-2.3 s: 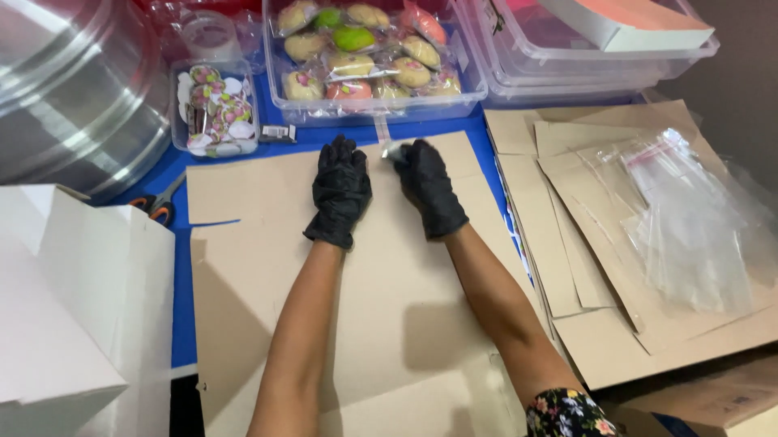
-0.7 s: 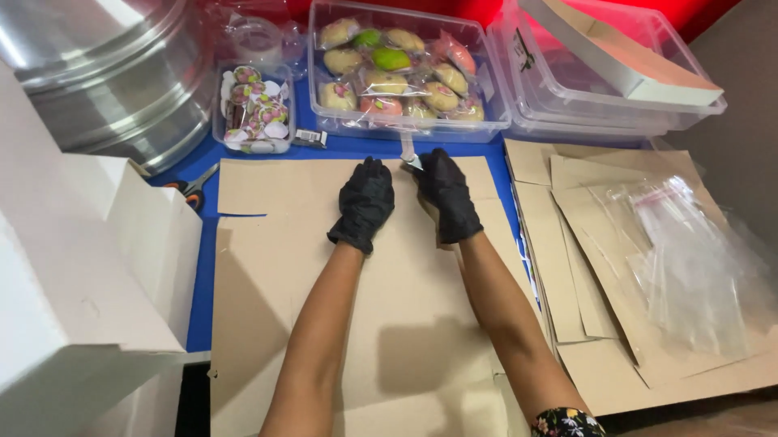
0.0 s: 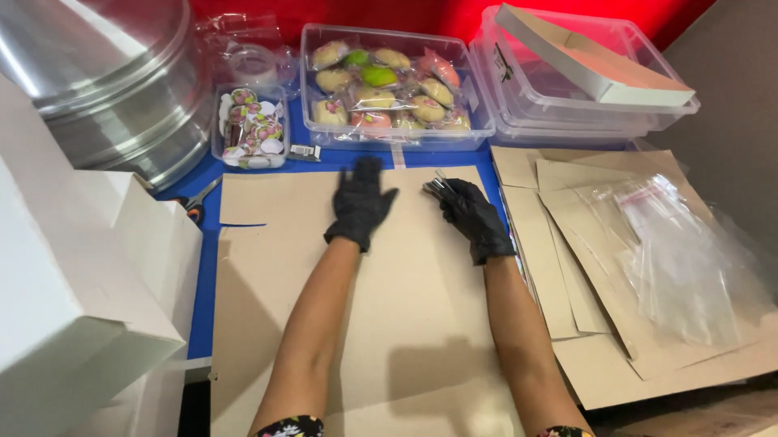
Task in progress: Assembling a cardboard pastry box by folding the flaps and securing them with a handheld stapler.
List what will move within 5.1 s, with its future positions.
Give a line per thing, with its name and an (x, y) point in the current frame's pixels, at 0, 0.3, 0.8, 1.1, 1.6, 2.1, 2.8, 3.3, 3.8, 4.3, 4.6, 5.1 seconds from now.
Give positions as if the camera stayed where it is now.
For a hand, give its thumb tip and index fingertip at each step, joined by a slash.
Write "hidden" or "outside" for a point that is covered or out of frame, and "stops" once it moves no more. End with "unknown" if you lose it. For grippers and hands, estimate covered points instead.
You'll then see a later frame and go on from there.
brown cardboard pastry box blank: (367, 310) (367, 310) (367, 310) (367, 310) (367, 310) (367, 310) (367, 310) (367, 310) (367, 310) (371, 304) (377, 308) (399, 283)
small metal stapler: (442, 191) (444, 191) (443, 188) (441, 194) (412, 178) (421, 178) (422, 189) (461, 176) (556, 182) (567, 212) stops
left hand: (400, 198)/(385, 166) (396, 209)/(388, 175) (382, 200)/(369, 169) (378, 190)/(364, 161) (393, 214)/(363, 178) (388, 214)/(376, 184) (388, 212)/(387, 197) (400, 196)/(386, 163) (381, 197)/(366, 168) (390, 219)/(375, 182) (381, 223)/(376, 181) (398, 149)/(388, 151)
right hand: (441, 189)/(441, 186) (443, 190)/(442, 189) (436, 184)/(434, 188) (440, 187)/(437, 189) (408, 186)/(413, 182) (419, 184)/(425, 178) (412, 190)/(417, 185) (451, 179)/(460, 174) (537, 178)/(546, 175) (450, 202)/(460, 163) (419, 232)/(407, 168) (436, 167)/(447, 155)

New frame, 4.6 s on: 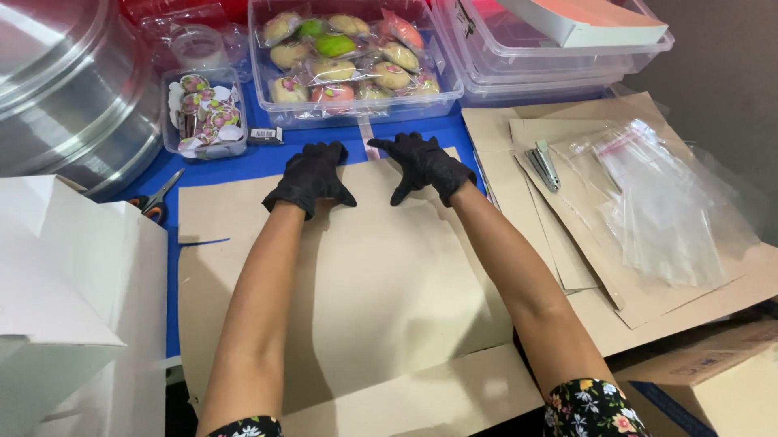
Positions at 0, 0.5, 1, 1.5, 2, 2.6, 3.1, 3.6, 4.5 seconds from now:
brown cardboard pastry box blank: (350, 289) (365, 262) (365, 269) (355, 281) (345, 271) (345, 273) (371, 298) (395, 277) (389, 299)
left hand: (353, 203)/(344, 160) (358, 123)/(348, 126) (267, 174)/(274, 166) (231, 216)/(190, 178) (214, 207)/(210, 198) (199, 177)/(199, 166) (280, 188)/(267, 182) (272, 145)/(278, 143) (398, 131)/(398, 127)
right hand: (391, 207)/(373, 142) (402, 138)/(412, 124) (414, 158)/(414, 144) (260, 177)/(268, 162) (285, 124)/(257, 110) (292, 124)/(271, 139) (278, 182)/(252, 142) (407, 143)/(403, 127) (406, 159)/(400, 151)

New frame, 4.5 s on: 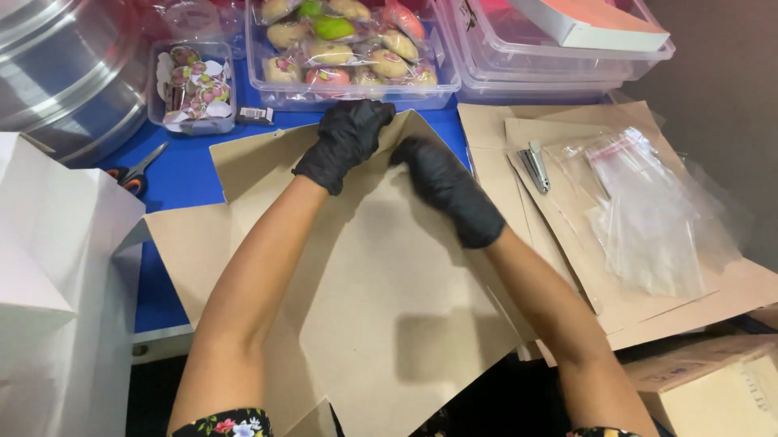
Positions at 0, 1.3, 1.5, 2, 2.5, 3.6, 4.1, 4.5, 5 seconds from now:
brown cardboard pastry box blank: (371, 285) (353, 279) stops
small metal stapler: (535, 168) (535, 168) (535, 168) (526, 158) (474, 154) (397, 179) (395, 95) (382, 98) (381, 99)
left hand: (393, 119)/(394, 114) (368, 120)/(367, 113) (367, 123)/(364, 116) (367, 131)/(367, 122) (371, 136)/(373, 128) (365, 133)/(373, 125) (360, 132)/(363, 121) stops
right hand: (399, 147)/(394, 139) (333, 180)/(343, 146) (382, 185)/(369, 167) (518, 162)/(535, 160) (481, 142)/(470, 144) (382, 198)/(381, 183) (373, 117)/(376, 94) (368, 115)/(371, 98) (375, 90)/(373, 91)

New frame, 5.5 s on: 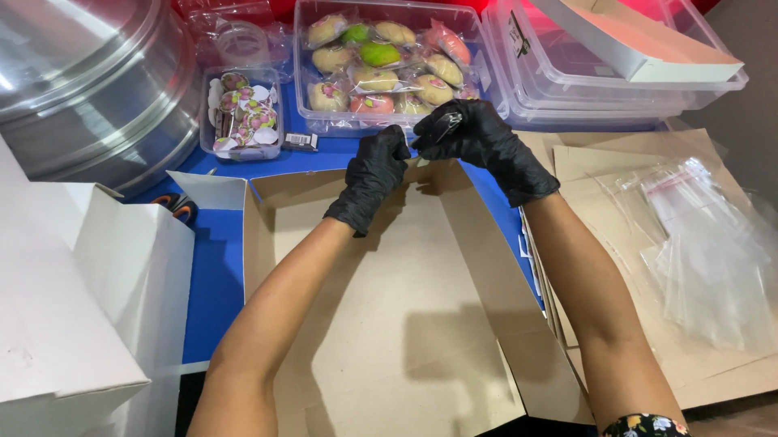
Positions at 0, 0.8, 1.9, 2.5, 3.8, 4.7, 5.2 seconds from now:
brown cardboard pastry box blank: (389, 316) (387, 312) (390, 314) (394, 314) (383, 280) (415, 322) (426, 321)
small metal stapler: (439, 130) (499, 128) (423, 137) (428, 138) (544, 112) (502, 153) (483, 145)
left hand: (401, 164)/(404, 155) (404, 162)/(408, 154) (402, 157)/(404, 152) (421, 161)/(413, 142) (372, 124)/(389, 97) (463, 159)/(481, 131) (269, 190)/(244, 186)
right hand: (435, 121)/(425, 123) (514, 114)/(486, 111) (412, 150)/(415, 142) (409, 151)/(416, 144) (541, 89)/(532, 93) (484, 180)/(495, 150) (472, 158)/(476, 137)

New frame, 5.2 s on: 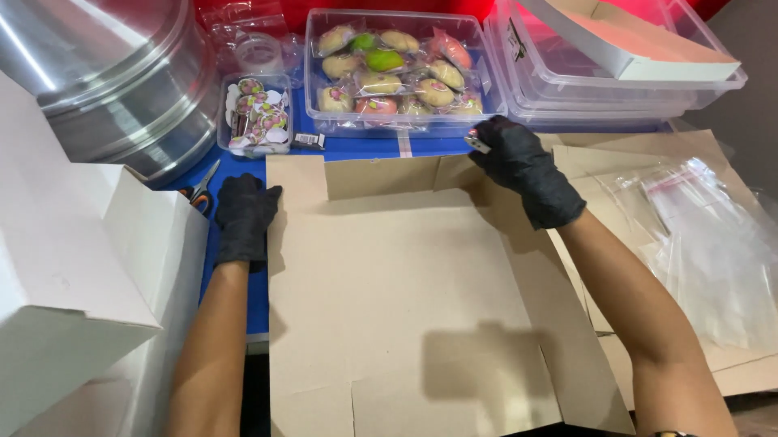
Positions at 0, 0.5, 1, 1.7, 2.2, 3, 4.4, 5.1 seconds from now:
small metal stapler: (479, 143) (384, 156) (381, 164) (383, 166) (400, 139) (372, 163) (396, 210) (389, 154)
left hand: (279, 188)/(256, 184) (286, 176)/(274, 168) (346, 166)/(347, 155) (348, 170)/(353, 154) (278, 181)/(268, 169) (333, 179)/(333, 145) (339, 168)/(338, 163) (339, 166)/(341, 166)
right hand: (471, 157)/(475, 137) (380, 166)/(380, 155) (380, 168)/(377, 161) (382, 172)/(381, 156) (394, 154)/(397, 141) (377, 174)/(373, 162) (369, 215)/(379, 213) (367, 169)/(366, 164)

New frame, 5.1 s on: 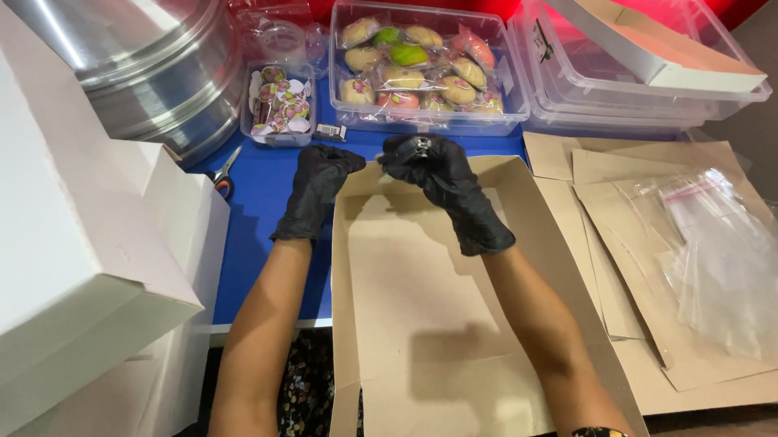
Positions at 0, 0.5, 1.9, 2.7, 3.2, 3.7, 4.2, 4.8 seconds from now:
brown cardboard pastry box blank: (444, 306) (440, 307) (440, 305) (453, 315) (491, 297) (496, 243) (686, 271) (726, 258)
small metal stapler: (416, 149) (380, 142) (385, 137) (498, 62) (576, 135) (579, 23) (588, 106) (464, 144)
left hand: (358, 160)/(359, 160) (359, 158)/(357, 156) (380, 167)/(370, 153) (335, 196)/(304, 158) (373, 230)/(369, 171) (378, 190)/(350, 83) (577, 290)/(512, 235) (409, 170)/(417, 160)
right hand: (394, 164)/(391, 158) (371, 150)/(374, 146) (365, 153)/(370, 144) (481, 78)/(481, 90) (584, 171)/(570, 128) (611, 80)/(605, 29) (597, 109)/(593, 101) (453, 107)/(445, 114)

